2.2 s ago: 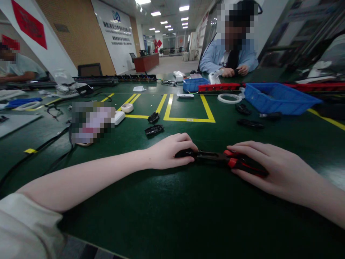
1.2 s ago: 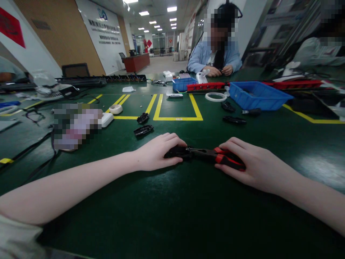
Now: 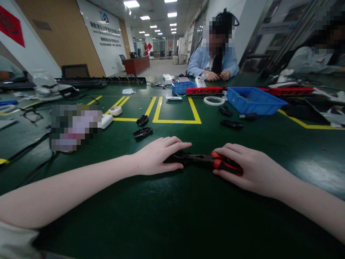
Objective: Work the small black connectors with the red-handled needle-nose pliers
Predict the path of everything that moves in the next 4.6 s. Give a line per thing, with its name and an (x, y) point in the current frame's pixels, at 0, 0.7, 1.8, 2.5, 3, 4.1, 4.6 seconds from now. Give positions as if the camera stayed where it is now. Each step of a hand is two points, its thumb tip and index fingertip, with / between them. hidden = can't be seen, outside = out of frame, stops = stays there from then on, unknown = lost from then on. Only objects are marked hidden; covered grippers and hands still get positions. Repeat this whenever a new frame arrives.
left hand: (181, 165)/(192, 146) (180, 163)/(194, 152) (179, 162)/(194, 154) (179, 163)/(194, 155) (179, 161)/(195, 157) (178, 160)/(193, 151) (178, 160)/(192, 152)

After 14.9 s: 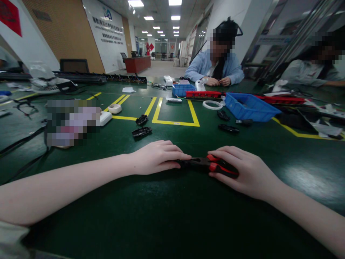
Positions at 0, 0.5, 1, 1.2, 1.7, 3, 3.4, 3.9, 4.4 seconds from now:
right hand: (213, 171)/(209, 155) (213, 171)/(209, 155) (213, 171)/(208, 155) (213, 171)/(208, 155) (213, 170)/(208, 154) (213, 171)/(210, 156) (216, 168)/(212, 150) (214, 168)/(217, 154) (215, 165)/(216, 151)

